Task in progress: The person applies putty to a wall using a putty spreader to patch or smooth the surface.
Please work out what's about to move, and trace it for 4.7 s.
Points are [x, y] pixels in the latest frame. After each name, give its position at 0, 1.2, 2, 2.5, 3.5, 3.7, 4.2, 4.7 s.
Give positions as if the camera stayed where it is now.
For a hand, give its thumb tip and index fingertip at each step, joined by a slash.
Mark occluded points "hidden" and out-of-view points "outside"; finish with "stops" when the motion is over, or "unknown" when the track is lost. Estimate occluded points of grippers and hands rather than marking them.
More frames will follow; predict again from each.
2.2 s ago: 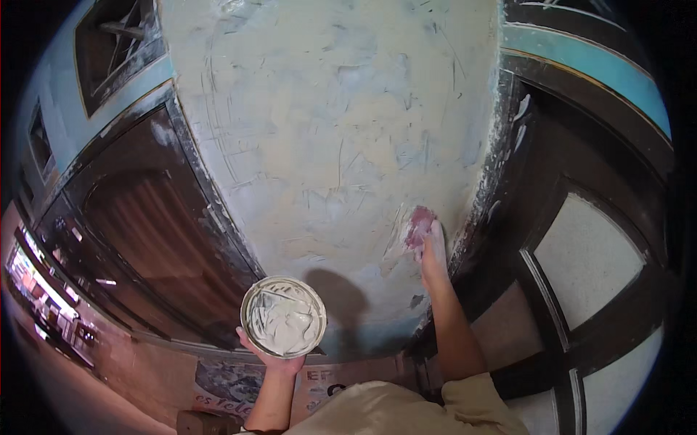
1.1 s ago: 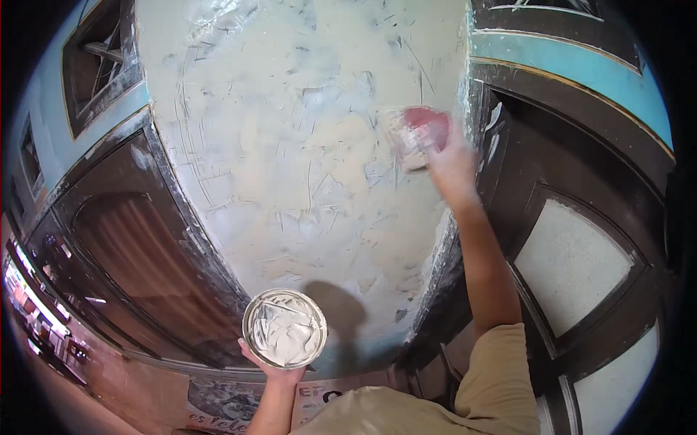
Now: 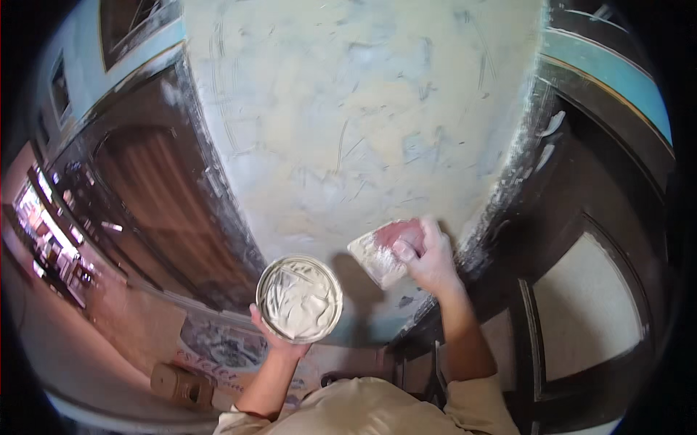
round tray of putty: [300, 299] [292, 300] [224, 276] [189, 261] [212, 245] [217, 245] [244, 237] [255, 217]
red putty spreader: [387, 250] [333, 301] [319, 173] [292, 153] [369, 56] [417, 37] [444, 15] [306, 219]
right hand: [399, 241]/[417, 223] [334, 290]/[343, 277] [319, 178]/[349, 167] [297, 137]/[329, 117] [364, 55]/[405, 37] [406, 31]/[453, 23] [437, 14]/[476, 8] [306, 215]/[325, 203]

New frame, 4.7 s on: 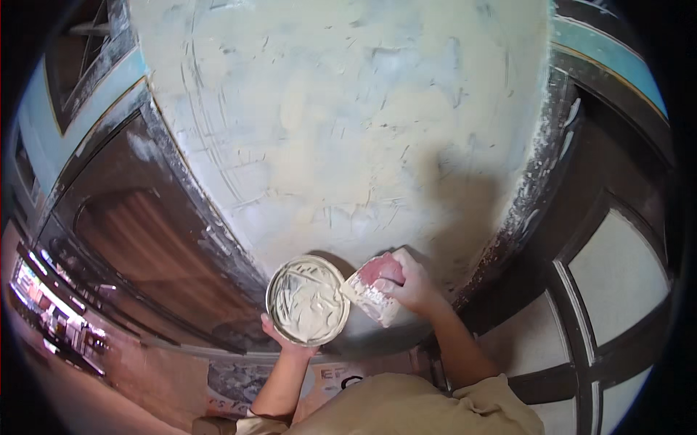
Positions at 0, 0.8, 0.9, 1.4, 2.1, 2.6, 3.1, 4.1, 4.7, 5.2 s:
round tray of putty: [308, 300] [288, 302] [288, 301] [287, 316] [258, 325] [216, 349] [200, 350] hidden [186, 364] [188, 364]
red putty spreader: [374, 287] [314, 297] [314, 306] [312, 322] [321, 290] [170, 197] [108, 141] [100, 46] hidden hidden
left hand: [257, 314]/[293, 279] [249, 312]/[284, 283] [249, 311]/[288, 283] [248, 327]/[285, 297] [212, 336]/[245, 302] [179, 358]/[205, 326] [172, 357]/[188, 330] unknown
right hand: [375, 284]/[387, 260] [310, 294]/[319, 264] [309, 302]/[318, 271] [305, 320]/[315, 286] [322, 296]/[348, 276] [174, 204]/[182, 164] [102, 140]/[107, 93] [79, 53]/outside unknown

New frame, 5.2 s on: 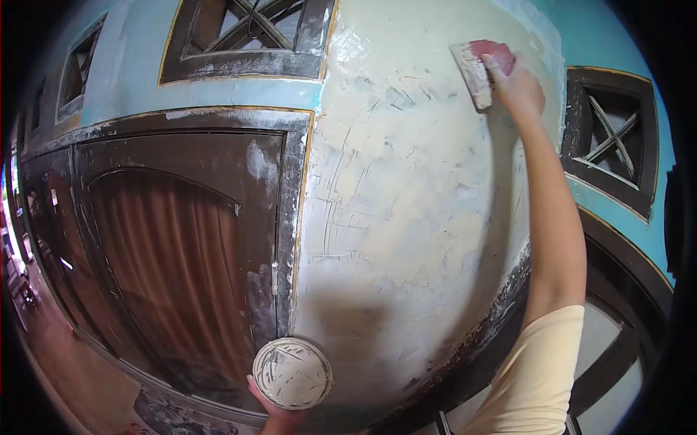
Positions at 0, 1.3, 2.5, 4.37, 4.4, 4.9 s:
round tray of putty: [292, 373] [356, 321] [496, 329] [439, 301] [441, 300] [419, 306]
red putty spreader: [480, 71] [401, 323] [562, 192] [503, 71] [499, 71] [547, 165]
left hand: [245, 376]/[280, 351] [311, 334]/[340, 294] [483, 342]/[488, 302] [412, 305]/[430, 276] [416, 305]/[431, 276] [382, 316]/[405, 283]
right hand: [480, 58]/[508, 63] [413, 308]/[410, 285] [566, 191]/[573, 181] [531, 64]/[540, 67] [523, 64]/[534, 67] [558, 166]/[561, 161]

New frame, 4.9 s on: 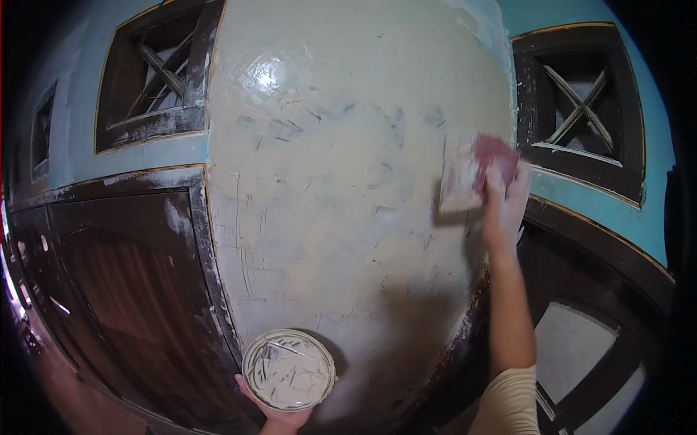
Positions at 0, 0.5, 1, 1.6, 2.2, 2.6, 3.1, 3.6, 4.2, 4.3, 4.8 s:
round tray of putty: [289, 370] [323, 372] [347, 401] [354, 398] [363, 399] [359, 397] [367, 404] [379, 407] [407, 407] [411, 409] [418, 415]
red putty spreader: [475, 174] [425, 346] [389, 385] [388, 391] [409, 380] [407, 394] [418, 376] [418, 379] [443, 366] [450, 360] [452, 368]
left hand: [235, 378]/[278, 343] [275, 374]/[316, 352] [315, 399]/[335, 387] [328, 402]/[340, 393] [339, 406]/[348, 396] [333, 406]/[344, 394] [355, 414]/[356, 404] [357, 412]/[366, 402] [395, 410]/[397, 402] [399, 409]/[401, 404] [410, 416]/[408, 409]
right hand: [491, 173]/[501, 162] [436, 344]/[437, 333] [405, 372]/[396, 365] [402, 379]/[397, 373] [421, 371]/[417, 366] [419, 391]/[421, 386] [430, 379]/[425, 371] [425, 377]/[420, 373] [448, 366]/[447, 367] [455, 360]/[453, 361] [458, 364]/[454, 366]

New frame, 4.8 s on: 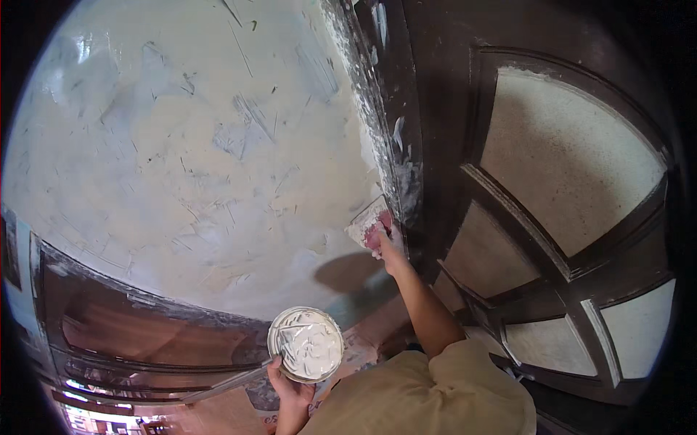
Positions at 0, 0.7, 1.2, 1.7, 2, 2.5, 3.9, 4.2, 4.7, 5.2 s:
round tray of putty: [305, 344] [295, 347] [237, 340] [204, 357] [195, 362] [186, 364] [177, 359] [178, 357] [178, 362] [171, 379]
red putty spreader: [370, 226] [369, 215] [332, 251] [230, 342] [168, 358] [164, 368] [151, 364] [164, 383] [163, 383] [162, 360]
left hand: [278, 358]/[294, 334] [261, 368]/[275, 340] [223, 366]/[227, 339] [182, 374]/[195, 355] [178, 381]/[185, 362] [172, 380]/[174, 361] [160, 365]/[165, 348] [163, 368]/[169, 352] [163, 373]/[168, 357] [155, 390]/[162, 373]
right hand: [375, 219]/[376, 220] [377, 203]/[372, 207] [340, 262]/[336, 248] [229, 332]/[220, 316] [174, 359]/[170, 349] [176, 378]/[161, 371] [162, 373]/[155, 368] [173, 388]/[167, 384] [169, 385]/[166, 382] [161, 363]/[156, 343]

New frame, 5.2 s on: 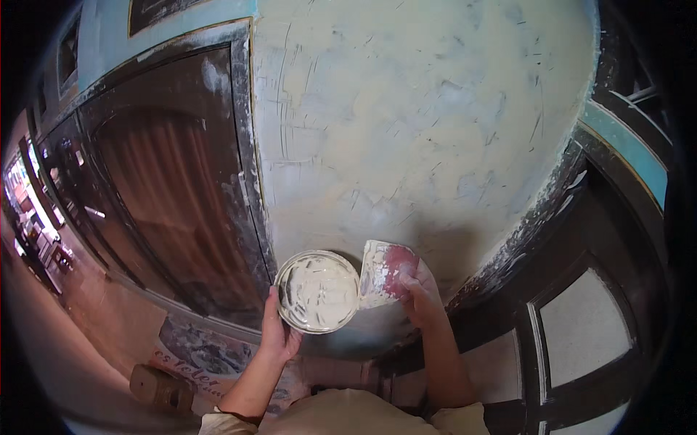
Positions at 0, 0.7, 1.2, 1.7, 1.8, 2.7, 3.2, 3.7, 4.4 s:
round tray of putty: [318, 291] [317, 302] [303, 295] [299, 295] [299, 294] [300, 290] [308, 311] [312, 305] [325, 301]
red putty spreader: [388, 273] [464, 161] [447, 153] [426, 201] [415, 200] [378, 280] [357, 301] [355, 292] [359, 277]
left hand: [273, 287]/[298, 278] [272, 293]/[301, 283] [258, 291]/[286, 279] [259, 291]/[284, 279] unknown
right hand: [403, 275]/[395, 256] [464, 192]/[453, 165] [436, 193]/[432, 163] [411, 233]/[406, 208] [408, 229]/[402, 206] [389, 284]/[388, 268] [373, 295]/[366, 283] [364, 299]/[370, 292] [375, 283]/[374, 273]

